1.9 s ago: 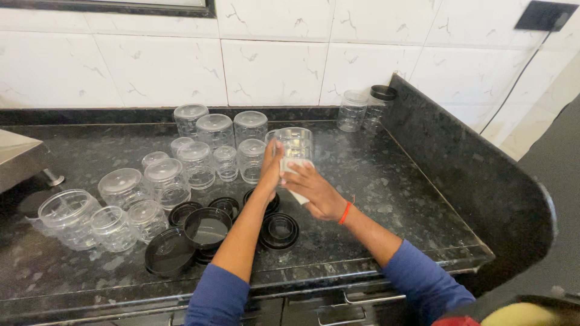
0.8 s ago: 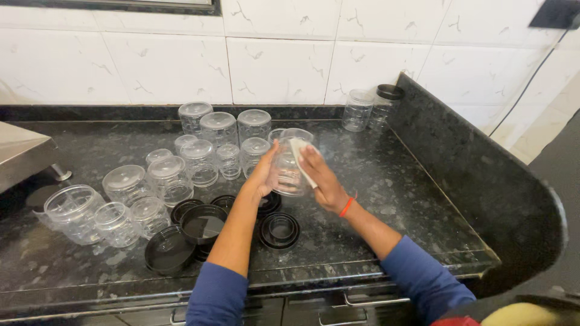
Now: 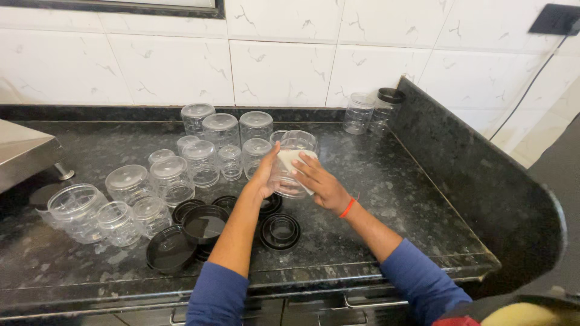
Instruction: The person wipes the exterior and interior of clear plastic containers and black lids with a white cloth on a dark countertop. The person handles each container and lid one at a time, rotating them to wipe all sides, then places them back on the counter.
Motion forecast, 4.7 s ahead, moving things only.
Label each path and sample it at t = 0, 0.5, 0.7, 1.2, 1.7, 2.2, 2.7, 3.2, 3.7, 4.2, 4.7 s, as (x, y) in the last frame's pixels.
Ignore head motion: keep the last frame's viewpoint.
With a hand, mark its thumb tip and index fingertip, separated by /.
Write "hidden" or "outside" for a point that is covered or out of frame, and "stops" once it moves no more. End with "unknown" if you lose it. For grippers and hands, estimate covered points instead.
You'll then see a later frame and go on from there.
clear plastic jar: (294, 165) (292, 164) (295, 162) (287, 147) (294, 156) (305, 164) (288, 154) (303, 164) (283, 152) (303, 164) (290, 152)
white cloth: (296, 166) (293, 167) (305, 154) (295, 159) (316, 147) (323, 136) (298, 156) (323, 140) (297, 157) (323, 140) (314, 153)
left hand: (277, 142)/(296, 155) (275, 141)/(291, 149) (278, 143)/(295, 147) (275, 144)/(282, 143) (288, 149)/(278, 144) (304, 156)/(293, 146) (284, 150)/(270, 142) (303, 159)/(291, 143) (283, 147)/(269, 141) (305, 158)/(290, 143) (281, 147)/(277, 140)
right hand: (310, 187)/(294, 169) (312, 191)/(289, 176) (316, 182)/(303, 159) (316, 183)/(296, 166) (318, 168)/(315, 147) (321, 162)/(320, 139) (300, 183)/(292, 162) (322, 162)/(328, 137) (302, 182)/(294, 160) (320, 161)/(324, 138) (318, 166)/(315, 150)

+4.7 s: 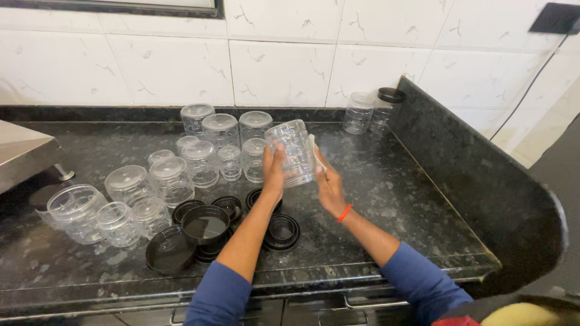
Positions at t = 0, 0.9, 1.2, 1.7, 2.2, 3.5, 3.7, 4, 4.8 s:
clear plastic jar: (291, 153) (293, 155) (289, 156) (306, 161) (296, 161) (302, 165) (308, 169) (297, 156) (295, 159)
white cloth: (314, 154) (315, 153) (301, 153) (328, 153) (309, 149) (315, 142) (329, 138) (299, 168) (317, 158)
left hand: (281, 148)/(278, 141) (285, 151)/(278, 143) (291, 151)/(270, 144) (299, 155)/(290, 144) (299, 155)/(277, 146) (297, 152)/(288, 142) (303, 156)/(294, 145) (281, 148)/(283, 143) (284, 149)/(285, 147)
right hand: (319, 167)/(315, 151) (319, 162)/(314, 146) (302, 178)/(296, 155) (330, 155)/(323, 141) (307, 174)/(305, 149) (309, 169)/(305, 147) (317, 163)/(318, 139) (299, 184)/(289, 163) (319, 163)/(312, 155)

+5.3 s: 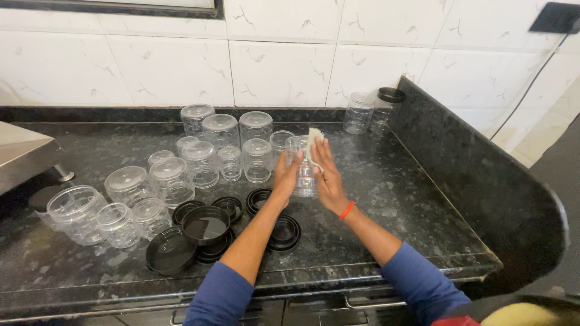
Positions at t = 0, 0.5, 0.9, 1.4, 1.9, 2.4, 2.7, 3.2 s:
clear plastic jar: (304, 166) (294, 158) (292, 157) (303, 159) (289, 157) (304, 165) (290, 156) (307, 166)
white cloth: (314, 145) (317, 152) (301, 152) (323, 144) (299, 152) (323, 146) (316, 159) (326, 145)
left hand: (298, 153)/(294, 150) (280, 149)/(288, 148) (284, 150)/(283, 145) (288, 150)/(296, 144) (288, 150)/(269, 143) (299, 158)/(287, 144) (280, 150)/(272, 145) (298, 158)/(296, 152)
right hand: (313, 167)/(312, 145) (319, 164)/(316, 151) (305, 176)/(299, 157) (327, 155)/(319, 144) (300, 180)/(295, 158) (329, 154)/(317, 150) (319, 168)/(313, 166) (329, 159)/(326, 144)

